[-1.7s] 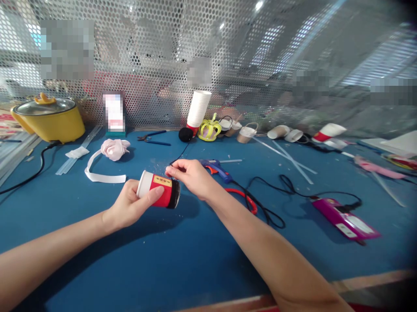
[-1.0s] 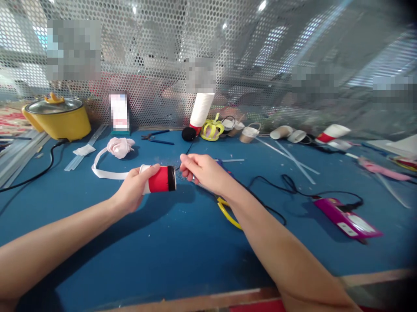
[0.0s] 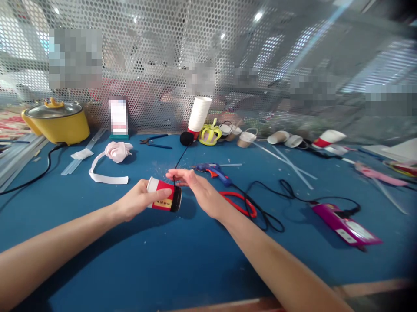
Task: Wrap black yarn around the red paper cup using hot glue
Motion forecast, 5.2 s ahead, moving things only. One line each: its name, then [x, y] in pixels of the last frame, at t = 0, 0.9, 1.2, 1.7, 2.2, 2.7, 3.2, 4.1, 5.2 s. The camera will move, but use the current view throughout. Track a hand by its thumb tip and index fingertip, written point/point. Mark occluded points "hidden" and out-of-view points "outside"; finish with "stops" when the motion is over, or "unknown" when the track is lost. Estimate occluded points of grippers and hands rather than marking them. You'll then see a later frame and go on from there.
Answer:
blue hot glue gun: [214, 171] [213, 171] [214, 170] [204, 175] [203, 191] [200, 190] [200, 194] [197, 205] [199, 195]
left hand: [172, 190]/[165, 199] [165, 183]/[160, 192] [165, 183]/[156, 196] [165, 183]/[154, 195] [164, 182]/[153, 193] [165, 182]/[153, 193] [165, 182]/[153, 192] [164, 180]/[156, 192] [164, 185]/[151, 197]
right hand: [188, 168]/[169, 172] [218, 179]/[219, 179] [219, 175]/[217, 171] [198, 187]/[196, 184] [195, 198]/[202, 206] [193, 199]/[203, 210] [194, 203]/[197, 212] [193, 212]/[193, 215] [191, 204]/[202, 217]

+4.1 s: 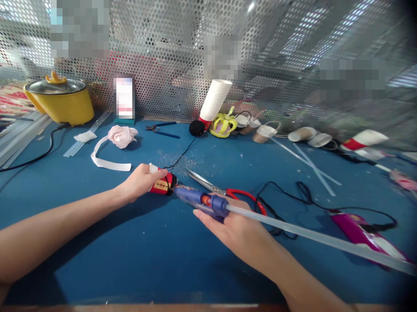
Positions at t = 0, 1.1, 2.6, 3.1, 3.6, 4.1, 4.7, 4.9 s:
red paper cup: [162, 182] [163, 185] [162, 183] [161, 183] [162, 183] [164, 184] [155, 166] [154, 164]
blue hot glue gun: [205, 202] [207, 191] [206, 198] [207, 196] [207, 197] [207, 185] [228, 152] [224, 155]
left hand: [169, 171]/[160, 183] [169, 176]/[154, 187] [168, 173]/[156, 185] [168, 173]/[157, 185] [167, 174]/[157, 185] [169, 176]/[158, 188] [160, 159]/[152, 171] [159, 157]/[154, 169]
right hand: [199, 209]/[198, 211] [197, 199]/[207, 214] [198, 210]/[195, 206] [198, 204]/[197, 201] [197, 207]/[200, 209] [198, 193]/[198, 195] [223, 152]/[225, 161] [221, 152]/[228, 164]

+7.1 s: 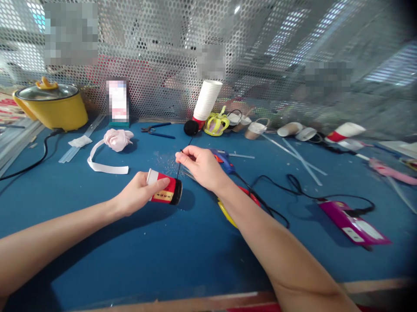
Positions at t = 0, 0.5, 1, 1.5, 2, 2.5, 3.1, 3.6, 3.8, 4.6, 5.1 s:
red paper cup: [165, 188] [165, 189] [165, 185] [151, 165] [156, 167] [157, 173] [167, 205] [160, 184] [160, 178] stops
blue hot glue gun: [222, 159] [222, 159] [222, 159] [222, 159] [222, 159] [222, 159] [222, 159] [222, 159] [215, 154] [206, 172] [197, 186]
black yarn: [179, 166] [177, 168] [175, 164] [176, 160] [172, 160] [173, 161] [170, 171] [175, 153] stops
left hand: [170, 180]/[165, 192] [173, 184]/[167, 195] [171, 183]/[169, 193] [151, 149]/[152, 158] [163, 163]/[164, 166] [166, 166]/[159, 172] [178, 196]/[165, 204] [168, 173]/[156, 184] [166, 170]/[151, 180] [164, 171]/[146, 180] [164, 171]/[147, 181]
right hand: [176, 153]/[179, 164] [172, 159]/[176, 169] [169, 164]/[175, 174] [175, 149]/[176, 169] [168, 159]/[174, 167] [180, 146]/[168, 157] [179, 142]/[163, 158] [212, 136]/[211, 138] [224, 159]/[234, 163] [200, 187]/[200, 191] [194, 197]/[195, 198]

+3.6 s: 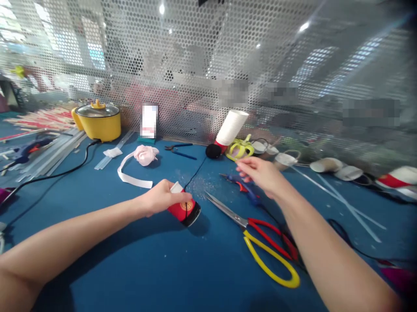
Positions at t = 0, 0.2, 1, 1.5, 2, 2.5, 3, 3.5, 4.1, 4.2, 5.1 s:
blue hot glue gun: [244, 185] [244, 184] [240, 206] [226, 218] [224, 225] [223, 228] [225, 222] [224, 215] [223, 208] [226, 211] [224, 223]
left hand: [193, 196]/[180, 204] [191, 192]/[175, 200] [187, 193]/[169, 199] stops
right hand: [238, 164]/[236, 166] [248, 189]/[260, 195] [227, 218]/[225, 221] [218, 227]/[219, 228] [221, 229]/[216, 233] [219, 232]/[220, 237] [223, 228]/[218, 233] unknown

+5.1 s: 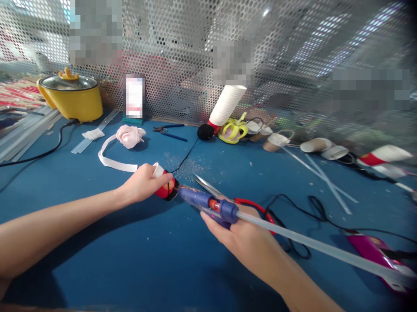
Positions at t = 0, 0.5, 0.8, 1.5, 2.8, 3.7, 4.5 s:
blue hot glue gun: [210, 205] [208, 208] [213, 198] [212, 189] [223, 163] hidden [237, 169]
black yarn: [186, 157] [186, 157] [186, 157] [186, 157] [186, 157] [192, 169] [192, 168]
right hand: [208, 210]/[204, 215] [208, 213]/[202, 218] [207, 208]/[208, 218] [203, 198]/[208, 207] [223, 163]/[230, 172] [190, 159]/[190, 166] [188, 161]/[190, 170]

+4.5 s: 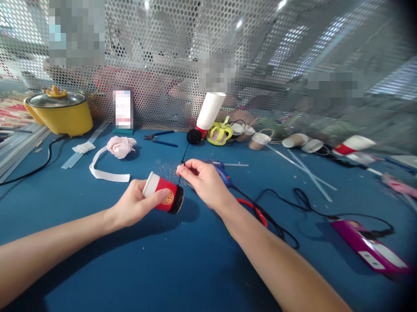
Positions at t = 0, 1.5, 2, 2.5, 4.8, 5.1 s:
blue hot glue gun: [220, 171] [220, 171] [220, 171] [220, 171] [200, 202] [200, 200]
black yarn: [180, 173] [176, 172] [178, 174] [180, 174] [176, 164] [176, 164]
left hand: [169, 191]/[161, 202] [167, 196]/[152, 209] [172, 200]/[166, 207] [173, 191]/[166, 197] unknown
right hand: [176, 167]/[179, 175] [170, 173]/[178, 185] [181, 180]/[185, 191] [188, 163]/[179, 172] [198, 208]/[200, 213] [201, 205]/[195, 206]

